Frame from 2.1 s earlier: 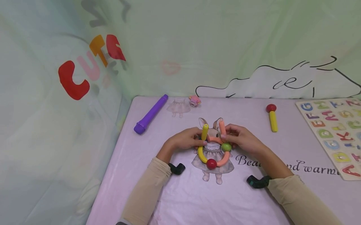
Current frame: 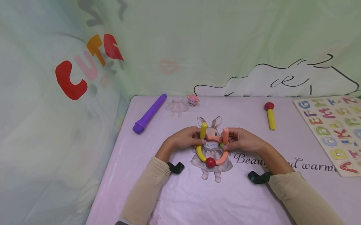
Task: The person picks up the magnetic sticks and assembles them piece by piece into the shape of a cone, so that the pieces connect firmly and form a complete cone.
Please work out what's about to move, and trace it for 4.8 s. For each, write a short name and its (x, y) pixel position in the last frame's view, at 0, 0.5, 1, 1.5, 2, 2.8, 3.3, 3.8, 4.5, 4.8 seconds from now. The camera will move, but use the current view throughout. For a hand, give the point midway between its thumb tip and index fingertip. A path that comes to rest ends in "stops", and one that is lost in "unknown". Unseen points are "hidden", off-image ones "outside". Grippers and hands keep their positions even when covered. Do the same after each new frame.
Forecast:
right hand: (229, 144) (230, 143) (232, 139) (234, 135) (231, 138) (231, 139) (232, 138) (238, 134) (277, 99) (268, 106)

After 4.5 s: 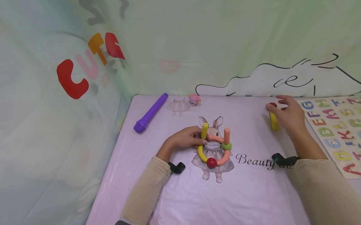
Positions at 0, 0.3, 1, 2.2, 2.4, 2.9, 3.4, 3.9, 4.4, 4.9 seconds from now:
straight yellow magnetic stick: (274, 120) (273, 124) (282, 135) (282, 133) (284, 129) (272, 127) (269, 124) (257, 127) (250, 130) (232, 140)
red magnetic ball: (271, 106) (270, 107) (264, 114) stops
right hand: (280, 99) (271, 106) (269, 114) (281, 105) (290, 101) (280, 116) (270, 124) (259, 129) (253, 129) (238, 138)

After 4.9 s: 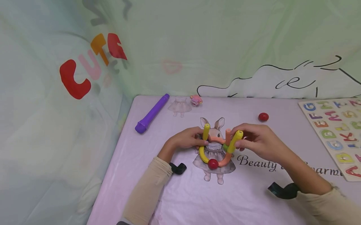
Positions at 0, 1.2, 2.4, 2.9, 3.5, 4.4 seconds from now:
straight yellow magnetic stick: (235, 142) (214, 152) stops
right hand: (240, 140) (220, 153) (221, 162) (222, 163) (228, 154) (244, 131)

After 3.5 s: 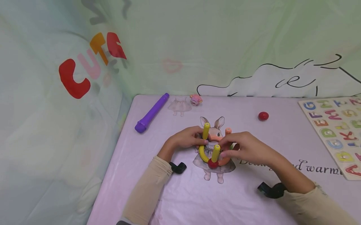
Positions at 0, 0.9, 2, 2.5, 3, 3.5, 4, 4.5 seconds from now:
right hand: (228, 153) (244, 130) (247, 128) (252, 123) (256, 120) (264, 116) (269, 113) (263, 118)

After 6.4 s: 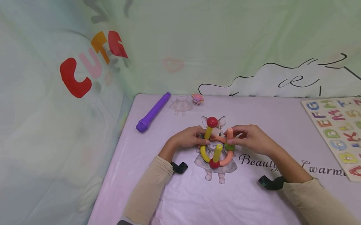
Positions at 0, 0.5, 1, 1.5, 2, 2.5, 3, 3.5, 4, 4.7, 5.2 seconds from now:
ring of curved magnetic sticks and balls: (217, 153) (218, 153) (218, 153) (218, 153) (217, 152) (217, 153) (222, 145) stops
straight yellow magnetic stick: (208, 133) (211, 135) (214, 136) (213, 136) (213, 136) (213, 136) (215, 137) stops
straight yellow magnetic stick: (218, 153) (218, 153) (218, 153) (218, 153) (217, 152) (217, 152) (230, 140) (230, 138) stops
red magnetic ball: (212, 122) (219, 127) (223, 130) (224, 130) (223, 129) (223, 130) (220, 125) (219, 125) (220, 124) (220, 125) (223, 126)
right hand: (234, 140) (232, 141) (235, 138) (229, 151) (225, 151) (228, 151) (237, 140) stops

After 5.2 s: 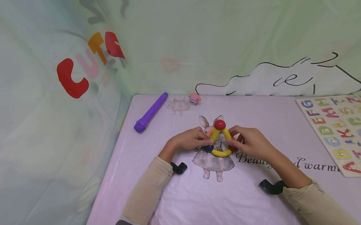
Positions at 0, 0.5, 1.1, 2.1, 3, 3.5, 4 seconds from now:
straight yellow magnetic stick: (214, 136) (217, 137) (219, 148) hidden (217, 137) (215, 136) (218, 138)
red magnetic ball: (220, 124) (225, 127) (213, 145) (225, 144) (220, 124) (221, 126) (225, 128)
left hand: (219, 145) (221, 146) (220, 147) (227, 145) (226, 136) (224, 138) (225, 141)

